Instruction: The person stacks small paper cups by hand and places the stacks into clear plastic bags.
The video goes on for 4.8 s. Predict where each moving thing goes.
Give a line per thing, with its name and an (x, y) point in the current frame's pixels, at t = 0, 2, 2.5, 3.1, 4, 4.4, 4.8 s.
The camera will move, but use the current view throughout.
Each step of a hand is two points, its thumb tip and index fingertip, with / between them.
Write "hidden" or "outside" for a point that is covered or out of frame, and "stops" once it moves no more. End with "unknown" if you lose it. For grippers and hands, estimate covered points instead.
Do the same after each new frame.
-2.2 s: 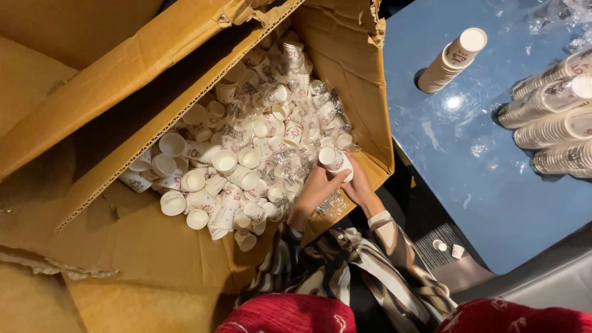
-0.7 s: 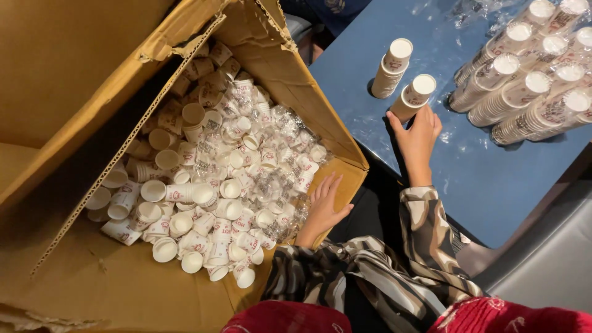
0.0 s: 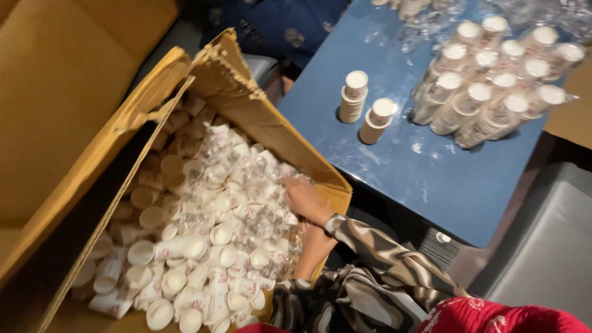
few nested paper cups: hidden (298, 207) (297, 206) (308, 186) (302, 193) (316, 216) (307, 218)
left hand: (346, 232)/(332, 207) (340, 246)/(325, 215) (340, 242)/(321, 212) (343, 244)/(324, 212) (342, 247)/(322, 213) (301, 223)/(312, 217) (297, 220)/(304, 210)
right hand: (288, 192)/(286, 183) (347, 103)/(354, 95) (302, 217)/(295, 204) (286, 201)/(298, 173) (290, 197)/(298, 183) (303, 218)/(315, 209) (308, 206)/(313, 201)

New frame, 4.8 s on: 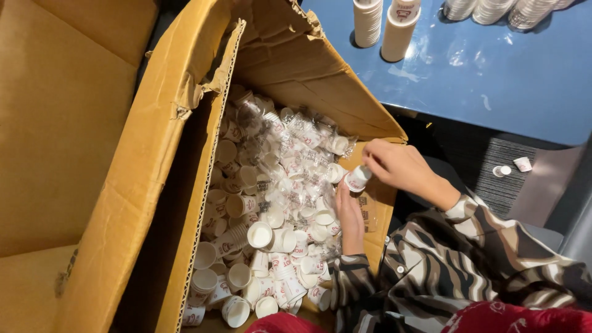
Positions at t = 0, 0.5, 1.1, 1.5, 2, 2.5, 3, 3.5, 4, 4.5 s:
tall stack of paper cups: (400, 31) (400, 31) (400, 31) (400, 31) (403, 30) (437, 39) (409, 64) stops
few nested paper cups: (359, 178) (355, 188) (559, 3) (400, 4) hidden hidden hidden hidden hidden hidden
small white paper cup: hidden hidden (354, 181) (355, 187) (351, 181) (352, 181) (365, 184) (357, 193) (349, 201) (341, 210)
clear plastic bag: hidden hidden hidden hidden hidden hidden hidden (317, 201) (322, 200) (330, 179)
left hand: (345, 183)/(350, 172) (341, 185)/(345, 176) (340, 180)/(344, 172) (339, 179)/(341, 171) (337, 179)/(342, 171) (337, 180)/(343, 172) (354, 181)/(357, 178) (363, 194)/(363, 183) (364, 197)/(358, 185) (334, 203)/(325, 194)
right hand: (364, 162)/(367, 156) (353, 191)/(348, 180) (540, 6)/outside (384, 4)/outside (380, 38)/(408, 8) (414, 72)/(439, 46) (390, 171)/(382, 165) (331, 206)/(327, 181) (342, 204)/(329, 196) (365, 150)/(359, 142)

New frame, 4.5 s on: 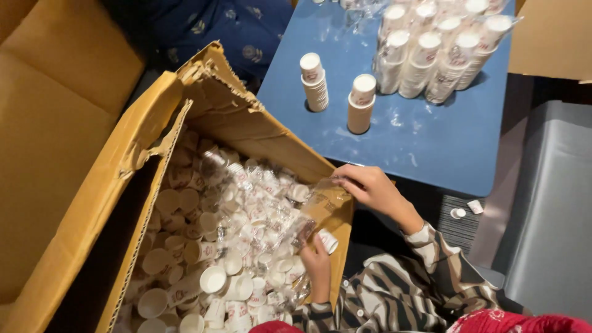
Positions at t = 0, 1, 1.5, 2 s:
clear plastic bag: (313, 211) (331, 209) (348, 236) (335, 274)
left hand: (319, 234)/(310, 226) (309, 231)/(291, 219) (316, 228)/(307, 216) (324, 228)/(323, 228)
right hand: (340, 183)/(335, 176) (369, 196)/(365, 192) (355, 205)/(340, 203) (333, 227)/(326, 219)

